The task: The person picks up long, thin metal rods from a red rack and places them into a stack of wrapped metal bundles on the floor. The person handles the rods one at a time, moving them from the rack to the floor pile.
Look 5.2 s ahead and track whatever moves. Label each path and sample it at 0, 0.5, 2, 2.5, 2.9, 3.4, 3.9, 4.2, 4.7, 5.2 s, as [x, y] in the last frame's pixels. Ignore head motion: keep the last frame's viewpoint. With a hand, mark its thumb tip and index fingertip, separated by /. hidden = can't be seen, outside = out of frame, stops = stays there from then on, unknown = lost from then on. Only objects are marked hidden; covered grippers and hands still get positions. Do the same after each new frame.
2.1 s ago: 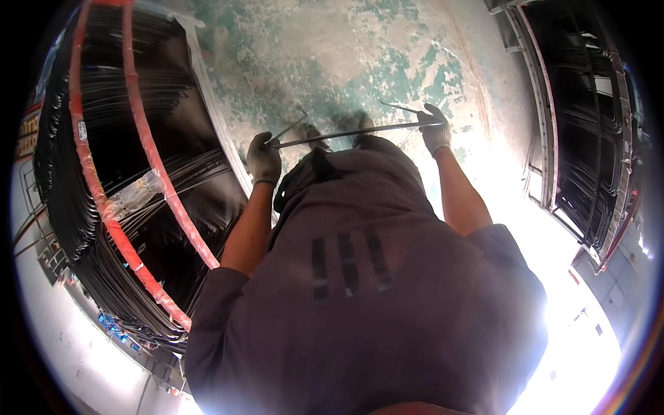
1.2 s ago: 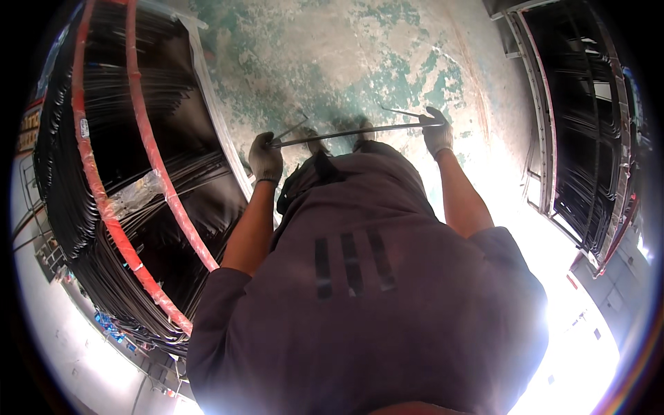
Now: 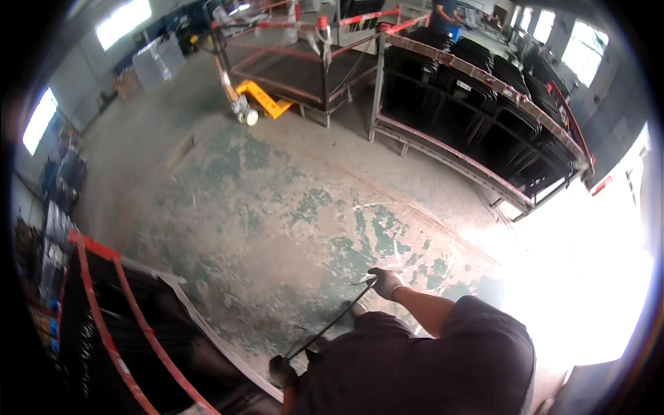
black U-shaped metal rod: [332, 324] [323, 307] [325, 306] [327, 302] [310, 270] [296, 242] [299, 283] [306, 292] [316, 302] [322, 304]
left hand: [286, 359]/[280, 357] [277, 345]/[271, 342] [278, 341]/[271, 340] [274, 334]/[271, 332] [258, 295]/[254, 289] [300, 312]/[300, 312] [260, 320]/[260, 316] [261, 325]/[258, 322] [260, 328]/[258, 326] [270, 330]/[266, 329]
right hand: [369, 282]/[372, 272] [365, 274]/[367, 264] [367, 276]/[368, 266] [345, 308]/[335, 301] [303, 274]/[305, 273] [290, 250]/[287, 253] [340, 232]/[338, 235] [355, 245]/[353, 249] [367, 262]/[362, 267] [373, 262]/[371, 269]

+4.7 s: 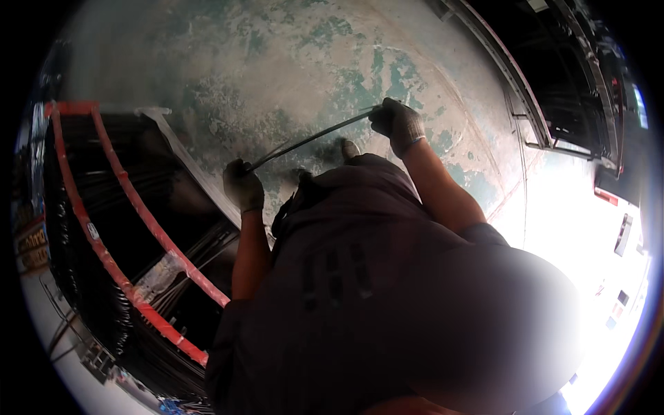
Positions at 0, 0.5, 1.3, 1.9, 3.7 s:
black U-shaped metal rod: [315, 136] [321, 140] [322, 139] [321, 137] [307, 120]
left hand: [245, 165]/[242, 163] [255, 167]/[251, 167] [258, 167]/[252, 166] [262, 173]/[256, 172] [258, 146]/[250, 145]
right hand: [387, 101]/[379, 105] [393, 103]/[388, 111] [396, 102]/[391, 112] [397, 100]/[391, 110] [370, 98]/[375, 101]

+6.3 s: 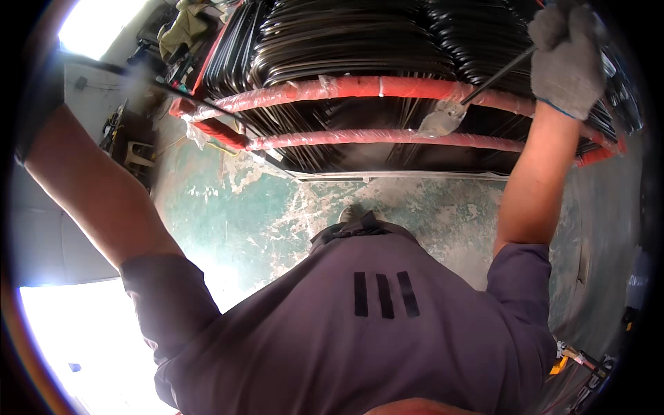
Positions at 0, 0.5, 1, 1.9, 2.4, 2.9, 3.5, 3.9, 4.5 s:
black U-shaped metal rod: [156, 83] [172, 54] [179, 58] [181, 77] [213, 72] [156, 50] [99, 51] [197, 12] hidden
right hand: [573, 11]/[557, 3] outside outside [517, 50]/[481, 45] outside [438, 14]/[468, 11] outside outside [376, 110]/[371, 73]

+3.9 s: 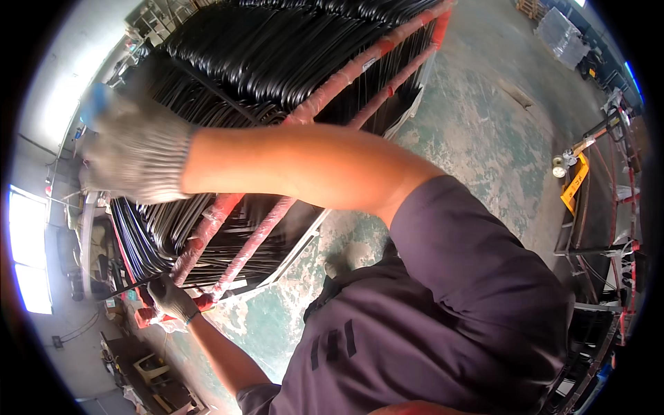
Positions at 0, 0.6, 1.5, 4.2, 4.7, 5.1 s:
left hand: [161, 275]/[157, 274] [330, 223]/[328, 219] [411, 17]/[413, 13] outside unknown
right hand: [128, 181]/[136, 162] [260, 198]/[230, 177] outside outside outside outside

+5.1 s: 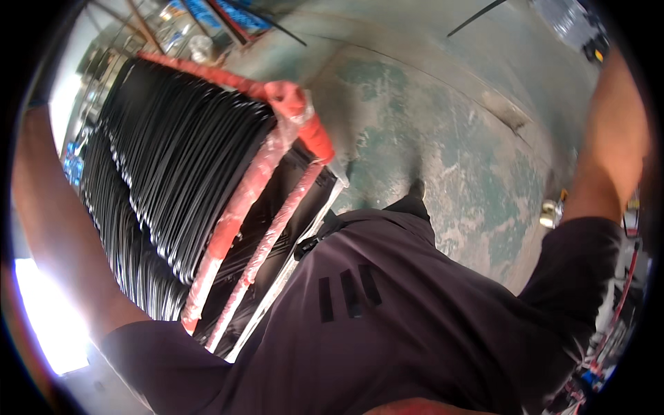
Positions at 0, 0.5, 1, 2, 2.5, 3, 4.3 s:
black U-shaped metal rod: [270, 23] [412, 58] [474, 123] [480, 148] stops
right hand: outside [548, 64]/[545, 63] [513, 154]/[513, 156] [520, 189]/[525, 192] [521, 182]/[527, 182] stops

